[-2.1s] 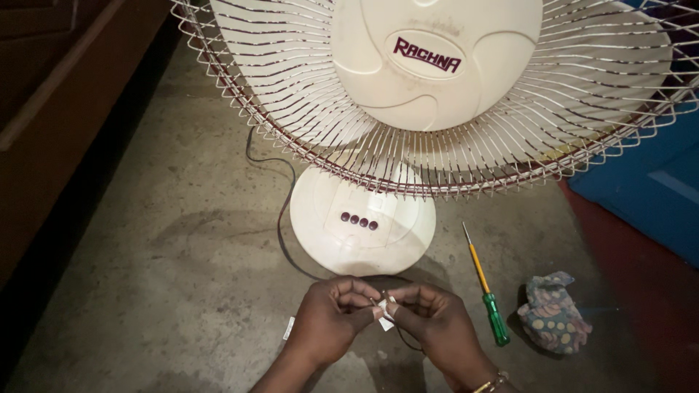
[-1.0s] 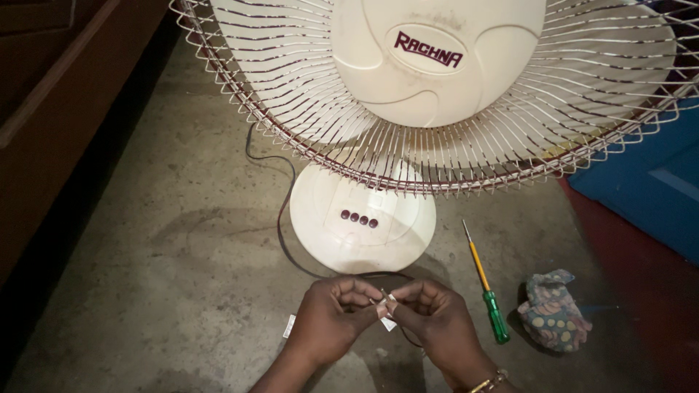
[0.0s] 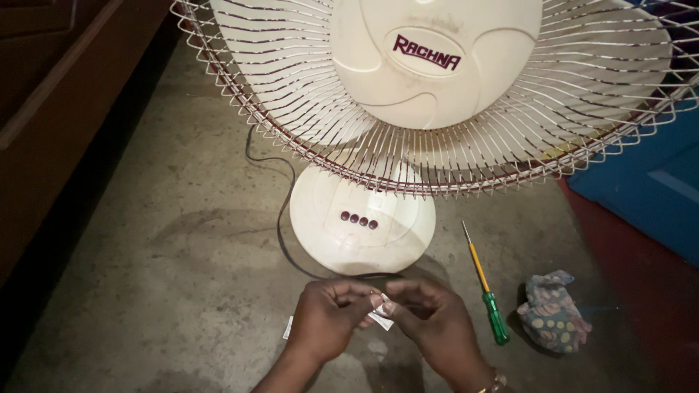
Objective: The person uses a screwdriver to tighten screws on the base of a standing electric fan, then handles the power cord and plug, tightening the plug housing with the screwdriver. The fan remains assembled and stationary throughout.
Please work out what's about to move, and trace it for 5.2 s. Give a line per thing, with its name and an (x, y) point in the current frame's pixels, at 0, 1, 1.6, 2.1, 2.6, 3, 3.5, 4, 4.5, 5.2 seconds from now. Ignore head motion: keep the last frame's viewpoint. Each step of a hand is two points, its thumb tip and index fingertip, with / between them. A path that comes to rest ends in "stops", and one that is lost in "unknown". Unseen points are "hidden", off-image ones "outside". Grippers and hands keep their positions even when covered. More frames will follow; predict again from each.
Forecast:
white two-pin plug: (381, 312) (385, 305) (366, 290) (356, 286) (365, 296) (364, 292) (372, 298) (373, 299) (368, 297) (371, 303)
white plug cover: (288, 327) (288, 327) hidden hidden (373, 381) (367, 375) (366, 376) (366, 376) (365, 376) (384, 312)
left hand: (378, 300)/(379, 297) (380, 297)/(379, 296) (359, 279)/(357, 278) (350, 274)/(348, 274) (357, 284)/(355, 285) (358, 280)/(355, 281) (364, 287)/(363, 288) (365, 286)/(364, 287) (362, 285)/(359, 285) (369, 293)/(368, 290)
right hand: (387, 308)/(387, 294) (382, 314)/(383, 297) (377, 331)/(382, 318) (300, 359)/(304, 346) (386, 376)/(385, 375) (385, 372)/(391, 360) (388, 321)/(393, 307) (394, 317)/(404, 306) (375, 380)/(360, 354) (382, 330)/(389, 296)

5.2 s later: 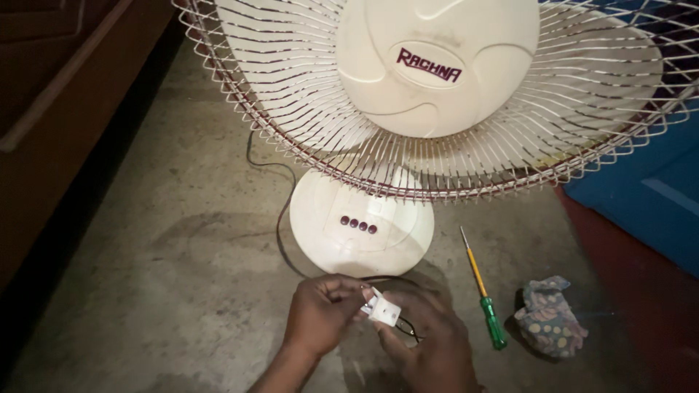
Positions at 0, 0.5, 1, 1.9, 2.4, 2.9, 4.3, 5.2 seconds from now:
white two-pin plug: (371, 303) (377, 307) (380, 306) (386, 305) (386, 301) (393, 303) (395, 306) (358, 306)
white plug cover: (384, 311) (385, 308) (386, 307) (390, 305) (388, 300) (393, 303) (396, 305) (359, 307)
black power cord: (280, 245) (279, 242) (280, 240) (280, 238) (282, 239) (281, 241) (281, 239) (206, 254)
left hand: (369, 293)/(369, 291) (373, 297)/(374, 297) (373, 296)/(374, 297) (385, 315)/(375, 288) (390, 314)/(380, 291) (381, 306)/(380, 296) (388, 308)/(392, 304) (357, 307)/(353, 308)
right hand: (382, 329)/(389, 296) (380, 325)/(390, 291) (383, 324)/(390, 294) (383, 317)/(393, 297) (397, 311)/(390, 297) (399, 310)/(394, 295) (420, 307)/(415, 294) (400, 351)/(392, 336)

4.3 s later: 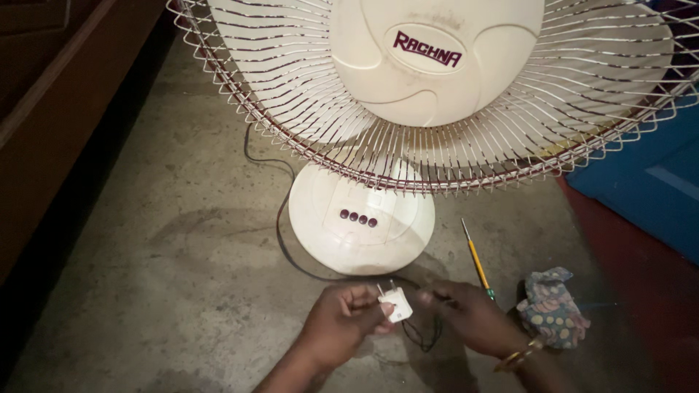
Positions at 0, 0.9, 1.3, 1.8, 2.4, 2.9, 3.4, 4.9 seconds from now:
white two-pin plug: (395, 305) (359, 306) (361, 309) (365, 305) (362, 303) (365, 304) (366, 305) (375, 315)
white plug cover: (396, 305) (360, 307) (362, 310) (366, 306) (363, 305) (366, 305) (367, 306) (375, 316)
black power cord: (280, 239) (204, 255) stops
left hand: (388, 307)/(393, 303) (357, 307)/(353, 307) (360, 308)/(357, 310) (362, 305)/(359, 303) (359, 302)/(358, 304) (362, 304)/(360, 307) (363, 305)/(358, 302) (371, 316)/(371, 312)
right hand: (421, 305)/(416, 292) (401, 350)/(393, 335) (408, 328)/(400, 310) (409, 325)/(403, 311) (423, 328)/(420, 318) (418, 323)/(420, 316) (418, 311)/(415, 305) (384, 319)/(385, 308)

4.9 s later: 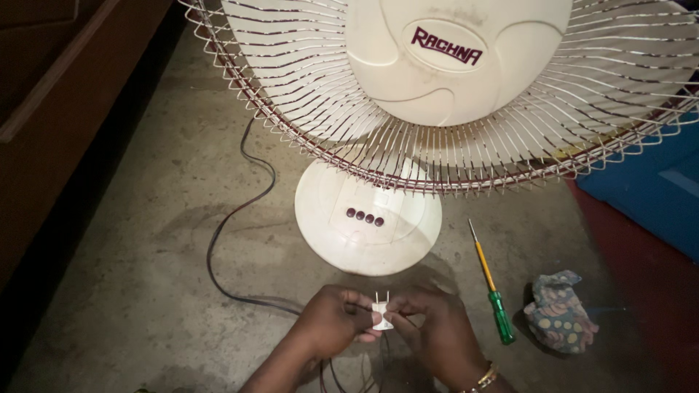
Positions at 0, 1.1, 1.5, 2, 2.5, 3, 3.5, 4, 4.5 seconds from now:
white two-pin plug: (382, 316) (386, 302) (382, 299) (366, 281) (370, 282) (377, 285) (383, 291) (384, 301) (383, 292)
black power cord: (210, 253) (208, 250) (211, 252) (226, 250) stops
left hand: (377, 316)/(377, 312) (387, 330)/(387, 303) (384, 315)/(378, 291) (352, 279)/(364, 283) (359, 283)/(369, 282) (371, 290)/(377, 286) (372, 295)/(379, 292) (375, 302)/(380, 302) (375, 291)/(381, 295)
right hand: (391, 320)/(393, 309) (399, 305)/(395, 301) (415, 304)/(406, 293) (414, 323)/(410, 315) (389, 299)/(389, 292) (386, 298)/(389, 289) (391, 300)/(398, 298) (388, 304)/(402, 305) (387, 298)/(399, 299)

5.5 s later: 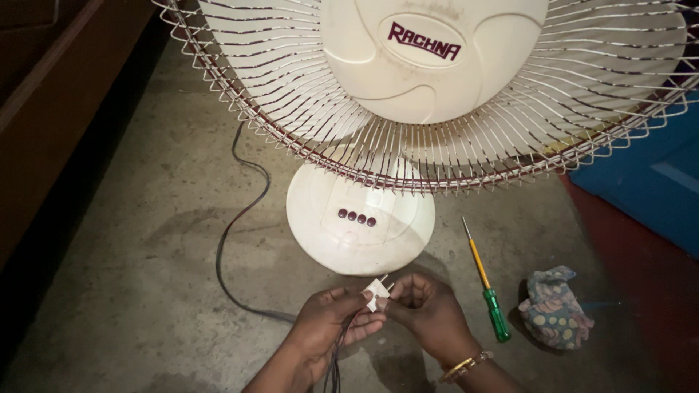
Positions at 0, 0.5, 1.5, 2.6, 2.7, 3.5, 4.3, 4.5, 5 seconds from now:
white two-pin plug: (376, 294) (352, 276) (344, 271) (353, 267) (354, 268) (347, 265) (314, 248) (313, 247) (320, 250)
green screwdriver handle: (496, 316) (476, 337) (433, 383) (414, 302) (407, 293) (369, 289) (339, 268) (338, 267) (344, 274)
yellow screwdriver shaft: (475, 255) (474, 255) (403, 265) (481, 247) (486, 258) (459, 303) (451, 258) (435, 287) (437, 288)
left hand: (366, 293)/(372, 296) (341, 282)/(353, 277) (334, 275)/(344, 269) (343, 272)/(352, 265) (345, 271)/(354, 266) (337, 270)/(346, 263) (304, 254)/(317, 249) (303, 251)/(316, 248) (311, 256)/(322, 251)
right hand: (383, 305)/(393, 300) (467, 278)/(487, 271) (415, 309)/(405, 296) (447, 276)/(442, 270) (445, 275)/(443, 270) (411, 293)/(403, 291) (454, 272)/(448, 274) (444, 290)/(443, 290) (439, 291)/(437, 282)

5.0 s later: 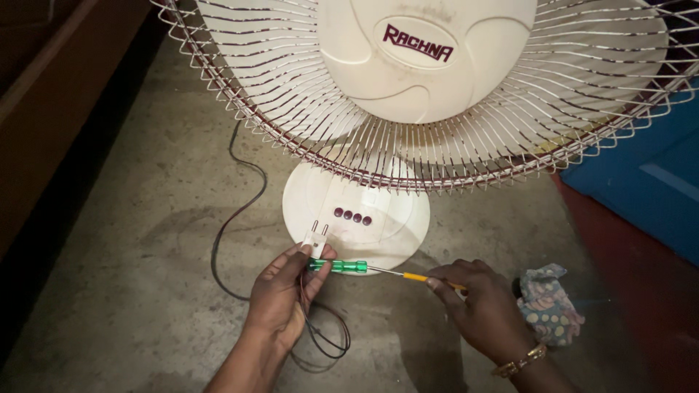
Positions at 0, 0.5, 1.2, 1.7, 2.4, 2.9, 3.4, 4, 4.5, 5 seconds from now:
white two-pin plug: (315, 243) (326, 249) (335, 256) (331, 257) (331, 259) (335, 263) (330, 255) (332, 262) stops
green screwdriver handle: (339, 266) (348, 274) (354, 282) (348, 282) (349, 284) (351, 288) (345, 284) (345, 289) stops
yellow screwdriver shaft: (429, 281) (421, 285) (410, 287) (399, 291) (397, 293) (397, 294) (391, 293) stops
left hand: (305, 249)/(317, 245) (319, 258)/(327, 248) (326, 264)/(333, 257) (324, 261)/(333, 257) (325, 263)/(330, 256) (327, 268)/(336, 268) (321, 258)/(330, 257) (325, 263)/(332, 262) (323, 263)/(331, 263) (327, 265)/(330, 269)
right hand: (432, 284)/(429, 276) (429, 294)/(430, 281) (423, 298)/(423, 288) (415, 298)/(415, 295) (414, 302)/(414, 295) (412, 303)/(414, 298) (404, 302)/(410, 295) (405, 302)/(412, 300) stops

